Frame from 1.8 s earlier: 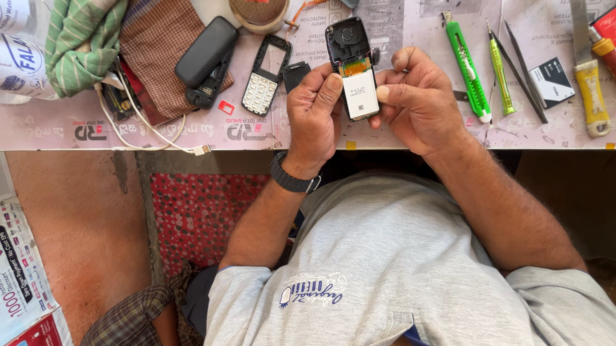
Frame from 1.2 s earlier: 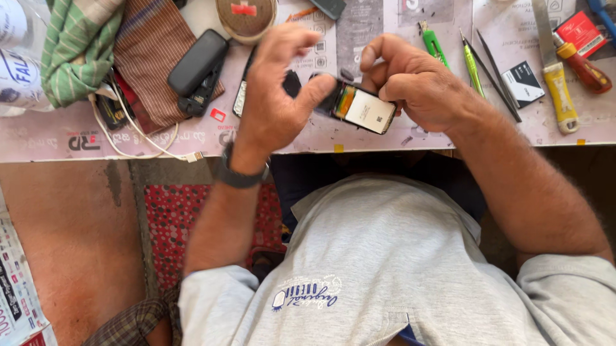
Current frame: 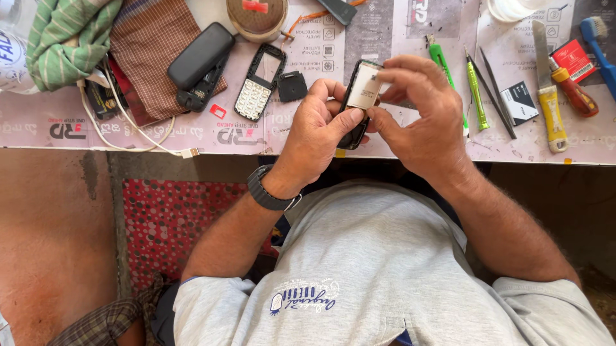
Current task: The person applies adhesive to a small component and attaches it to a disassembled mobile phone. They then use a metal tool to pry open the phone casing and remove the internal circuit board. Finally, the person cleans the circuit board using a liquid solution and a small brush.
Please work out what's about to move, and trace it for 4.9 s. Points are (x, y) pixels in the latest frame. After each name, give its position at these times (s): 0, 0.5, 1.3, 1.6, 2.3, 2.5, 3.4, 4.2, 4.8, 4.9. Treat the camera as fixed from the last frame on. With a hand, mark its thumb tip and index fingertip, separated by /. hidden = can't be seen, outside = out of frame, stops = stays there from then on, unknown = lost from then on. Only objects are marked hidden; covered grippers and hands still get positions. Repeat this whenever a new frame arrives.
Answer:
black plastic phone housing: (356, 113) (354, 115) (355, 117) (360, 112) (347, 109) (352, 110) (324, 105) (336, 108) stops
phone circuit board with screen and speaker: (363, 91) (355, 95) (355, 114) (361, 109) (348, 106) (354, 107) (323, 103) (335, 106) stops
flat dark metal prying strip: (414, 98) (414, 98) (414, 98) (414, 98) (414, 98) (414, 98) (399, 104) (411, 96) (403, 74) (402, 72)
left hand: (358, 107)/(353, 97) (338, 96)/(355, 87) (349, 99)/(360, 96) (359, 107)/(362, 100) (349, 99)/(353, 90) (355, 100)/(355, 93) (316, 90)/(322, 80) (312, 89)/(337, 88) (298, 86)/(350, 81) (300, 86)/(352, 84)
right hand: (369, 109)/(382, 75) (368, 111)/(385, 104) (374, 106)/(382, 78) (373, 97)/(384, 79) (469, 84)/(485, 67) (459, 96)/(473, 83) (417, 120)/(418, 105) (423, 114)/(428, 110) (385, 88)/(398, 87) (384, 86)/(398, 84)

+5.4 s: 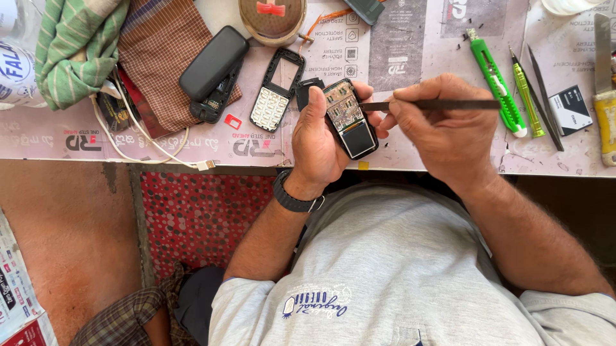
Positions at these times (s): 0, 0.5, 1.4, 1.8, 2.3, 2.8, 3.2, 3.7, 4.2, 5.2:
black plastic phone housing: (349, 119) (352, 117) (353, 117) (356, 121) (358, 127) (355, 126) (360, 113) (367, 113) (369, 114) (365, 120)
phone circuit board with screen and speaker: (348, 117) (352, 116) (354, 115) (362, 121) (368, 124) (364, 116) (370, 105) (375, 103) (378, 106) (380, 112)
flat dark metal prying strip: (430, 105) (430, 111) (433, 107) (436, 83) (435, 82) (436, 84) (424, 104) (432, 110) (434, 117) (433, 119)
left hand: (308, 89)/(366, 90) (310, 86)/(368, 89) (316, 90)/(368, 91) (332, 101)/(379, 91) (349, 119)/(379, 91) (348, 118)/(366, 85) (370, 117)/(369, 80) (379, 126)/(376, 80) (380, 134)/(379, 85) (371, 130)/(378, 89)
right hand: (396, 102)/(399, 96) (398, 110)/(401, 101) (403, 107)/(405, 98) (417, 87)/(414, 83) (428, 78)/(420, 82) (408, 100)/(403, 96) (366, 127)/(381, 94) (372, 125)/(383, 94) (375, 131)/(388, 95) (379, 138)/(387, 99)

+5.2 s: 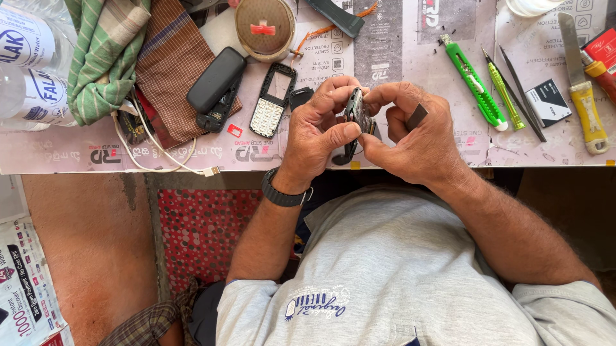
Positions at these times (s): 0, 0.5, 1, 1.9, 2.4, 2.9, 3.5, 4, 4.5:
black plastic phone housing: (350, 123) (350, 120) (346, 119) (332, 110) (336, 115) (337, 117) (337, 113) (333, 109) (341, 106)
phone circuit board with screen and speaker: (363, 115) (362, 111) (368, 115) (391, 102) (374, 93) (372, 98) (361, 103) stops
flat dark metal prying strip: (414, 119) (415, 115) (418, 119) (448, 106) (427, 93) (412, 86) (422, 95) (421, 116) (421, 116)
yellow-green precision screwdriver: (503, 92) (503, 92) (503, 92) (503, 92) (503, 92) (503, 92) (503, 92) (503, 92) (468, 80)
left hand: (356, 131)/(361, 95) (357, 130)/(357, 95) (339, 114)/(355, 91) (314, 100)/(336, 82) (328, 108)/(343, 78) (330, 100)/(341, 72) (332, 76)/(338, 69) (327, 66)/(325, 75) (333, 61)/(332, 75)
right hand: (367, 140)/(370, 103) (366, 136)/(375, 101) (370, 138)/(378, 104) (385, 125)/(399, 99) (369, 116)/(381, 93) (365, 111)/(374, 86) (393, 96)/(389, 101) (455, 100)/(469, 89) (478, 93)/(483, 86)

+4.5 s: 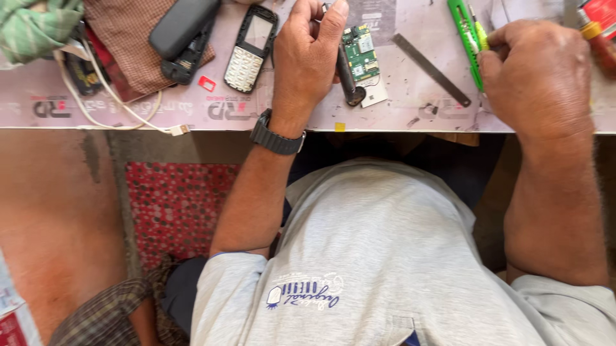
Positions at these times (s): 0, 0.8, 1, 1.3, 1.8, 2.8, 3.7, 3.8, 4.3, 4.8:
black plastic phone housing: (344, 62) (341, 64) (340, 66) (343, 64) (347, 65) (338, 63) (342, 67) (343, 67) (344, 67) (329, 56)
yellow-green precision screwdriver: (482, 38) (423, 138) (410, 128) (396, 119) (369, 143) (371, 118) (370, 116) (370, 115) (370, 117) (462, 76)
left hand: (340, 5)/(336, 26) (337, 6)/(344, 19) (337, 8)/(345, 21) (331, 10)/(339, 27) (339, 20)/(345, 25) (317, 14)/(336, 12) (322, 22)/(338, 15) (324, 22)/(339, 15) (323, 21)/(338, 12) (319, 14)/outside
right hand: (491, 54)/(496, 48) (387, 129)/(385, 123) (378, 124)/(373, 115) (365, 145)/(361, 125) (359, 135)/(346, 139) (363, 130)/(354, 137) (361, 131)/(357, 131) (361, 130)/(357, 131) (360, 134)/(358, 135) (447, 94)/(460, 82)

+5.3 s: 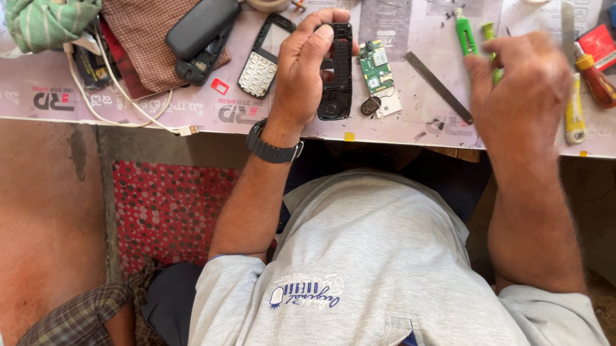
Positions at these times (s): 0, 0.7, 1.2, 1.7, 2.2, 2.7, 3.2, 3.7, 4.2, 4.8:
black plastic phone housing: (336, 72) (334, 79) (336, 68) (330, 84) (336, 97) (334, 98) (331, 99) stops
phone circuit board with screen and speaker: (377, 73) (377, 73) (377, 73) (389, 67) (408, 68) (377, 101) (372, 115) (377, 127) (362, 139) (278, 121)
left hand: (325, 32)/(347, 18) (342, 43)/(333, 26) (342, 90)/(335, 75) (339, 111)/(307, 68) (324, 119)/(322, 70) (372, 115)/(373, 67) (359, 129)/(362, 89) (342, 121)/(357, 92) (344, 82)/(397, 101) (222, 93)/(300, 85)
right hand: (464, 65)/(482, 55) (395, 106)/(408, 84) (384, 84)/(407, 63) (379, 85)/(408, 59) (399, 83)/(411, 56) (387, 118)/(384, 92) (387, 109)/(374, 102) (388, 117)/(373, 109) (371, 131)/(363, 118) (376, 105)/(378, 71)

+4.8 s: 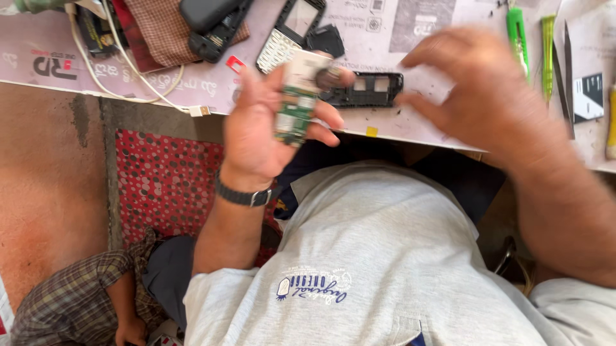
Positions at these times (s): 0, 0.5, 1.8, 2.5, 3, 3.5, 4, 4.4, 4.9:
black plastic phone housing: (361, 89) (392, 65) (369, 30) stops
phone circuit board with screen and speaker: (299, 104) (253, 95) (389, 92) (386, 90) (389, 93) (390, 96) (388, 98) (400, 95) (398, 95)
left hand: (241, 68)/(325, 66) (177, 84)/(252, 43) (323, 74)/(404, 49) (320, 74)/(397, 45) (325, 90)/(398, 51) (320, 78)/(405, 55) (326, 65)/(409, 61) (339, 99)/(406, 50) (336, 92)/(400, 43)
right hand: (406, 94)/(413, 56) (392, 93)/(414, 59) (392, 133)/(402, 131) (391, 130)/(404, 132) (391, 131)/(403, 133) (395, 133)/(405, 135) (394, 138)/(406, 139) (388, 145)/(413, 129) (377, 142)/(415, 118)

